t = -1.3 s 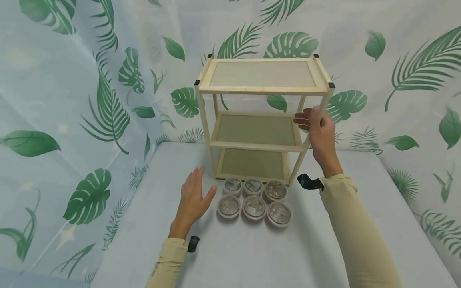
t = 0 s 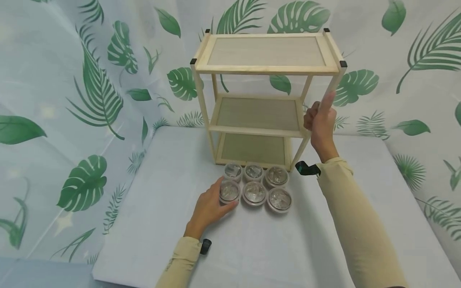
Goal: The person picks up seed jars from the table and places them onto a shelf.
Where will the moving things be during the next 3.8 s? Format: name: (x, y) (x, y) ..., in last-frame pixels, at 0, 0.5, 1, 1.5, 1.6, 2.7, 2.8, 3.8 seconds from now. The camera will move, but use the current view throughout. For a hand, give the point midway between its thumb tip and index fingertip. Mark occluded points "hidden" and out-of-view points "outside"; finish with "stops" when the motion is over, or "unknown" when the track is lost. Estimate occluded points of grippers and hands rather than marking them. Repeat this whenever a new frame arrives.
clear seed jar with orange label: (230, 192) (229, 192) (229, 193) (227, 182) (229, 179) (249, 130) (250, 121) (302, 20)
left hand: (238, 189) (238, 190) (238, 190) (237, 180) (238, 177) (259, 127) (261, 118) (312, 8)

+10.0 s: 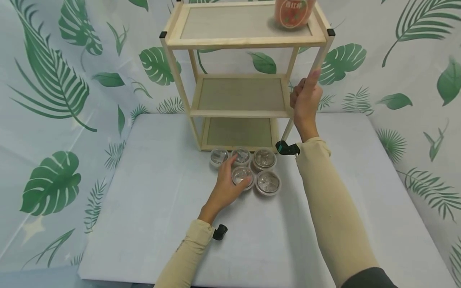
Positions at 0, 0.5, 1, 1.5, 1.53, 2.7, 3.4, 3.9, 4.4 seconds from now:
clear seed jar with orange label: (243, 178) (243, 178) (244, 178) (243, 179) (243, 178) (244, 177) (245, 160) (247, 140) (250, 115)
left hand: (251, 166) (252, 174) (253, 176) (252, 176) (252, 176) (253, 173) (254, 157) (258, 137) (261, 110)

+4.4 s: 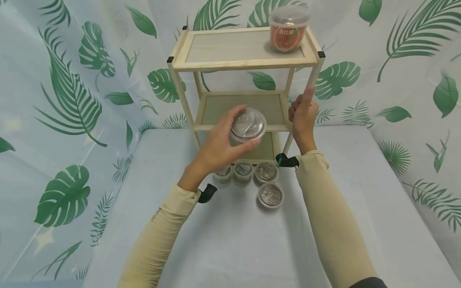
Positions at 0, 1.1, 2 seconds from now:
clear seed jar with orange label: (248, 128) (245, 54) (249, 10)
left hand: (259, 124) (257, 49) outside

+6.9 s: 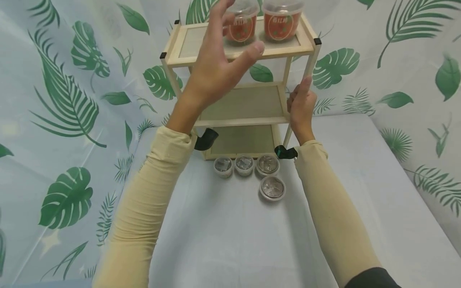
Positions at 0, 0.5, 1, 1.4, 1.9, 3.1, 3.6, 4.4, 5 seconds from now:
clear seed jar with orange label: (272, 189) (272, 189) (272, 189) (272, 189) (272, 189) (272, 188) (272, 188) (272, 188) (267, 181)
left hand: (254, 23) (258, 59) (260, 97) (265, 128) (271, 158) (281, 183) (281, 185) (280, 185) (276, 177)

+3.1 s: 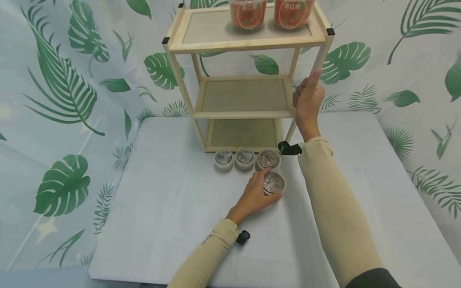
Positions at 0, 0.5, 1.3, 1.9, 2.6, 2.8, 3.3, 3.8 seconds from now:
clear seed jar with orange label: (274, 184) (274, 184) (274, 185) (269, 177) (261, 157) (257, 148) (249, 125) (237, 90)
left hand: (283, 180) (282, 181) (282, 181) (278, 173) (271, 154) (267, 145) (259, 121) (247, 83)

